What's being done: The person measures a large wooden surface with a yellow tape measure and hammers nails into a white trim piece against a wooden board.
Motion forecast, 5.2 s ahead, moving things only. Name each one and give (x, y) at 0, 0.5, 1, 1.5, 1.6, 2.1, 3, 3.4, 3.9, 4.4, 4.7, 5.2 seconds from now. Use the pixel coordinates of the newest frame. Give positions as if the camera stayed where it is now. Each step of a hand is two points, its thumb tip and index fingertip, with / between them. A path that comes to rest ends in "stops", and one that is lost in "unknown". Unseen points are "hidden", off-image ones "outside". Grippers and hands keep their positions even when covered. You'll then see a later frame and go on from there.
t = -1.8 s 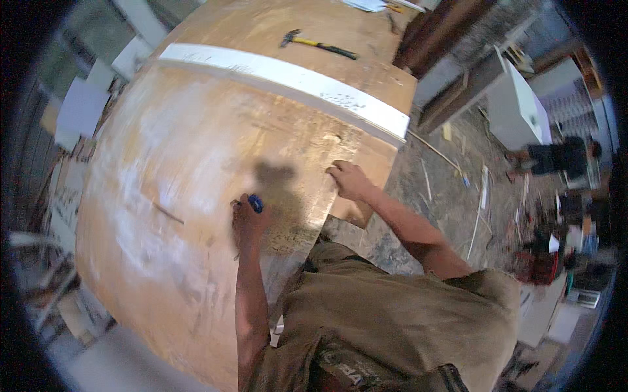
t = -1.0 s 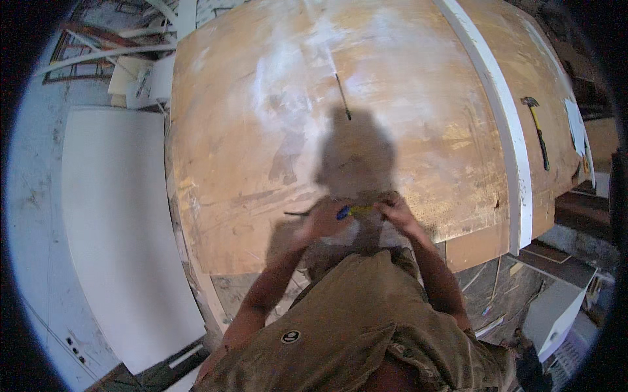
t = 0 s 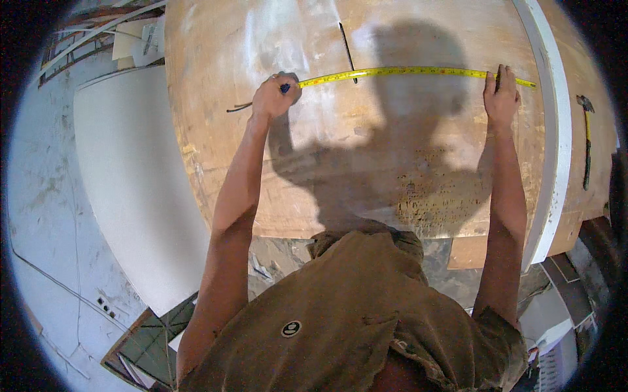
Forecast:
blue tape measure with yellow blade: (286, 88) (299, 86) (298, 86) (300, 89) (300, 89) (299, 89) (295, 87) (292, 83) (276, 91) (275, 92) (281, 90) (298, 82)
claw hammer with yellow and black handle: (588, 135) (588, 135) (588, 135) (588, 135) (588, 135) (588, 135) (588, 135) (588, 135) (587, 135) (587, 126) (577, 116) (579, 116)
left hand: (296, 88)/(295, 87) (310, 84)/(309, 82) (306, 84)/(308, 83) (308, 85)/(309, 84) (307, 86)/(308, 84) (308, 85)/(310, 84) (304, 82)/(304, 82) (303, 80)/(301, 80) (287, 86)/(285, 88) (287, 88)/(282, 90) (293, 85)/(290, 86) (308, 77)/(306, 77)
right hand: (490, 74)/(502, 65) (503, 74)/(517, 64) (505, 74)/(519, 65) (504, 73)/(520, 63) (504, 72)/(519, 61) (505, 70)/(518, 62) (466, 137)/(477, 127) (470, 136)/(478, 126) (584, 159)/(590, 161) (582, 139)/(585, 139) (576, 138)/(580, 131) (576, 138)/(582, 132)

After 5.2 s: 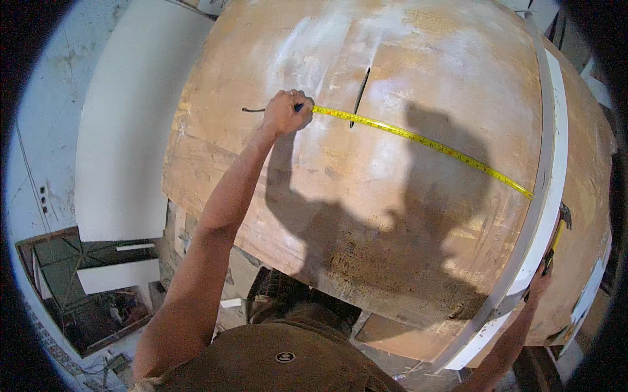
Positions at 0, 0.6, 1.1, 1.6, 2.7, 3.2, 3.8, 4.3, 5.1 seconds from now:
blue tape measure with yellow blade: (299, 107) (303, 107) (305, 106) (307, 106) (303, 105) (306, 103) (303, 102) (296, 197) (383, 266)
claw hammer with yellow and black handle: (555, 241) (560, 238) (564, 225) (541, 290) (553, 265) (551, 267) (437, 380) (419, 380) (399, 379)
left hand: (310, 106)/(308, 107) (311, 107)/(311, 107) (312, 106)/(312, 106) (312, 106)/(313, 106) (312, 102)/(310, 101) (313, 103)/(310, 101) (307, 106)/(304, 103) (306, 208)/(307, 186) (393, 277)/(391, 252)
right hand: (544, 261)/(552, 257) (551, 258)/(553, 254) (555, 243)/(558, 242) (529, 305)/(537, 301) (539, 284)/(547, 285) (540, 284)/(542, 288) (410, 380)/(408, 384) (276, 341)/(273, 341) (384, 380)/(389, 380)

